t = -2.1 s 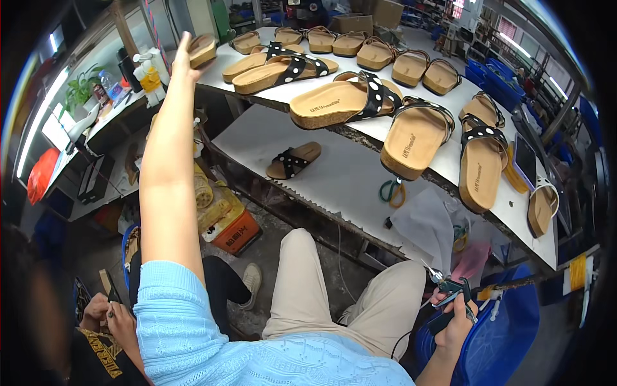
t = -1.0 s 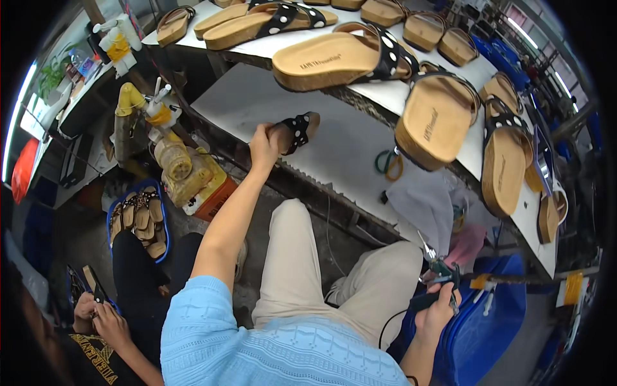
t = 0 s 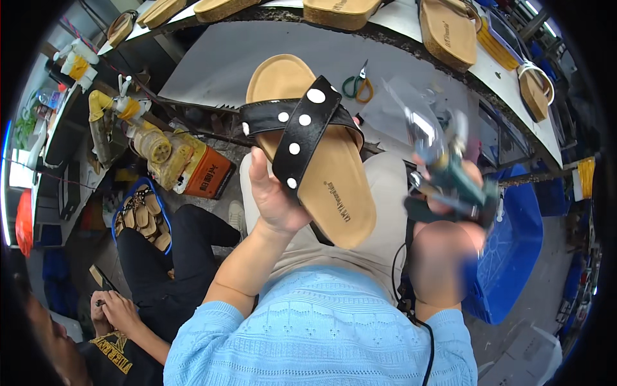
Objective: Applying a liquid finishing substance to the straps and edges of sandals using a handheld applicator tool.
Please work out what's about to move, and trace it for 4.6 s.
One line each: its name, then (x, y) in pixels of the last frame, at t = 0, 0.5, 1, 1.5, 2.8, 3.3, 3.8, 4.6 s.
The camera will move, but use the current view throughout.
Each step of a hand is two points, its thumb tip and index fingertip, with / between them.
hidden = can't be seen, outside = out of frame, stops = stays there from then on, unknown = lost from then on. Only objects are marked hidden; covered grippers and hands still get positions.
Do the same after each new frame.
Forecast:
green applicator gun with hose: (451, 179) (386, 221) (376, 222) (379, 230) (302, 253) (306, 257) (331, 250) (387, 187)
black polka-dot sandal: (308, 150) (291, 154) (283, 155) (288, 151) (292, 147) (293, 147) (291, 148) (306, 178)
left hand: (233, 151)/(316, 113) (226, 157)/(324, 113) (216, 167)/(313, 111) (220, 160)/(314, 111) (215, 151)/(298, 96) (216, 147)/(304, 97) (216, 153)/(289, 109) (240, 126)/(327, 111)
right hand: (472, 260)/(434, 204) (362, 244)/(399, 225) (369, 248)/(396, 231) (384, 260)/(402, 236) (328, 268)/(337, 252) (326, 276)/(345, 257) (342, 269)/(362, 252) (370, 200)/(390, 190)

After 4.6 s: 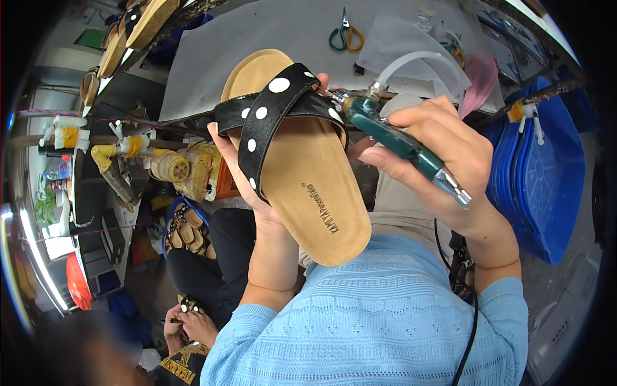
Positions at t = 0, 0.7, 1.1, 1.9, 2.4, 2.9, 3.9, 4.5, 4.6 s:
green applicator gun with hose: (390, 135) (380, 136) (390, 135) (428, 131) (345, 186) (334, 185) (366, 208) (408, 188) (409, 187)
black polka-dot sandal: (294, 154) (296, 156) (295, 155) (302, 146) (305, 127) (303, 123) (291, 129) (282, 140) (281, 140)
left hand: (210, 127)/(295, 73) (216, 132)/(285, 84) (214, 130)/(296, 79) (233, 119)/(303, 82) (246, 113)/(315, 91) (249, 121)/(313, 105) (268, 139)/(317, 98) (325, 203)/(292, 84) (327, 205)/(292, 82)
right hand: (375, 157)/(396, 138) (364, 155)/(383, 140) (376, 155)/(393, 142) (421, 148)/(414, 131) (340, 222)/(369, 192) (331, 213)/(355, 186) (370, 225)/(384, 208) (400, 240)/(415, 201) (400, 237)/(415, 198)

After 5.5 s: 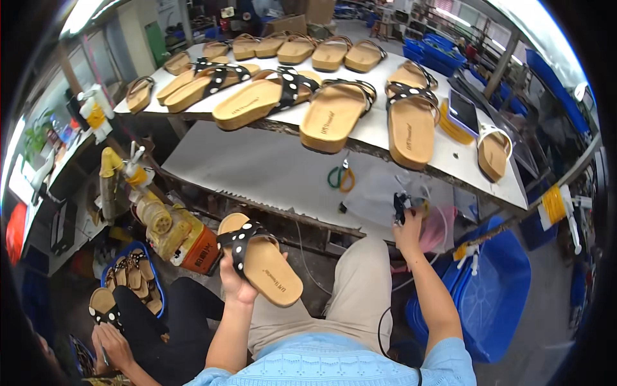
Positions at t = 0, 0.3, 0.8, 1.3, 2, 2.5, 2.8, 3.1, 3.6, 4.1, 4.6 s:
black polka-dot sandal: (257, 259) (174, 164) (139, 79) (155, 75) stops
black polka-dot sandal: (412, 78) (412, 78) (412, 78) (434, 81) (404, 81) (466, 124) (408, 280) (409, 300) (403, 288) (367, 278) (337, 285)
left hand: (225, 252)/(253, 230) (136, 136)/(175, 117) (140, 81)/(138, 85) (297, 93)/(311, 60) (383, 205)/(408, 190) (390, 206)/(370, 117) (380, 270)/(401, 207) (399, 272)/(429, 272) (410, 299)/(406, 283) (366, 291)/(376, 247) (345, 280)/(327, 229)
right hand: (397, 219)/(404, 212) (395, 219)/(398, 211) (421, 184)/(422, 175) (431, 68)/(437, 67) (380, 92)/(394, 75) (461, 149)/(470, 134) (390, 337)/(429, 321) (404, 335)/(409, 316) (404, 324)/(399, 315) (375, 318)/(374, 303) (349, 318)/(343, 307)

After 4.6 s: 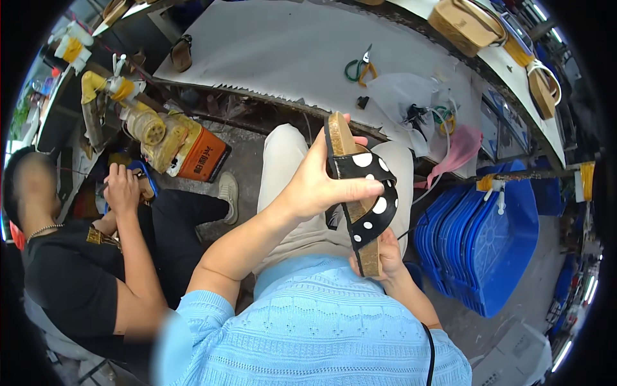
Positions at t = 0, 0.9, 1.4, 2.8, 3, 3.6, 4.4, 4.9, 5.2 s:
black polka-dot sandal: (357, 193) (338, 184) (506, 285) hidden hidden hidden hidden hidden hidden
black polka-dot sandal: outside outside outside outside outside outside (533, 38) (343, 173) (343, 195)
left hand: (373, 187)/(349, 118) (342, 177)/(335, 158) (393, 220)/(422, 208) (413, 245)/(422, 234) (418, 208)/(427, 199) outside (444, 145)/(490, 140) (338, 211)/(362, 163) (277, 197)/(348, 127)
right hand: (366, 237)/(360, 222) (387, 238)/(403, 187) (505, 295)/(525, 291) (415, 152)/(405, 152) (454, 129)/(445, 127) (396, 200)/(397, 196) (500, 117)/(485, 72) (366, 226)/(345, 199) (364, 241)/(348, 215)

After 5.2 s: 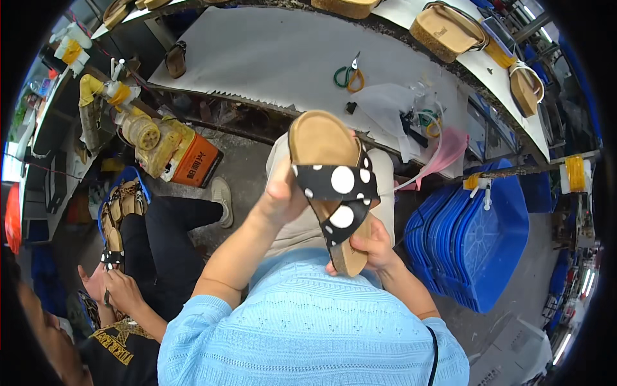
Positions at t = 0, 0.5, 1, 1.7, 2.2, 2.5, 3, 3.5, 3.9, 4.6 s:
black polka-dot sandal: (335, 191) (334, 191) (342, 172) (472, 301) (396, 330) hidden hidden hidden hidden hidden
leopard-print sandal: outside outside outside outside outside outside outside outside (453, 119) (358, 180)
left hand: (276, 189)/(339, 129) (335, 157)/(340, 122) (320, 153)/(362, 163) (366, 174)/(374, 185) (369, 102)/(372, 100) outside outside outside (438, 170)/(416, 87) (364, 182)/(368, 98)
right hand: (355, 236)/(340, 213) (357, 229)/(340, 215) (372, 194)/(341, 203) (504, 325)/(520, 319) (405, 349)/(401, 345) (460, 314)/(460, 312) (488, 105)/(490, 98) (495, 39)/(473, 16) (452, 164)/(427, 143) (368, 221)/(349, 212)

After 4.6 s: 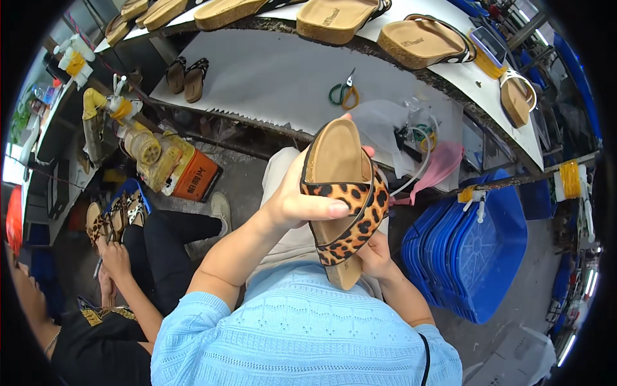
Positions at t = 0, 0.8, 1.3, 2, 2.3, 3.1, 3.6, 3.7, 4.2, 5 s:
leopard-print sandal: (343, 201) (352, 206) (377, 212) (410, 325) hidden hidden hidden hidden hidden hidden
black polka-dot sandal: hidden hidden hidden hidden hidden outside outside outside (365, 59) (328, 191)
left hand: (341, 207)/(351, 122) (318, 144)/(359, 164) (347, 233)/(362, 173) (351, 177)/(352, 169) (326, 112)/(329, 97) outside outside outside (338, 220)/(308, 183) (318, 233)/(326, 174)
right hand: (355, 240)/(337, 230) (406, 162)/(401, 166) (416, 217)/(406, 210) (422, 333)/(425, 326) (410, 297)/(410, 294) (411, 222)/(417, 214) (392, 167)/(389, 156) (384, 162)/(382, 156) (356, 127)/(351, 100) (340, 230)/(327, 219)

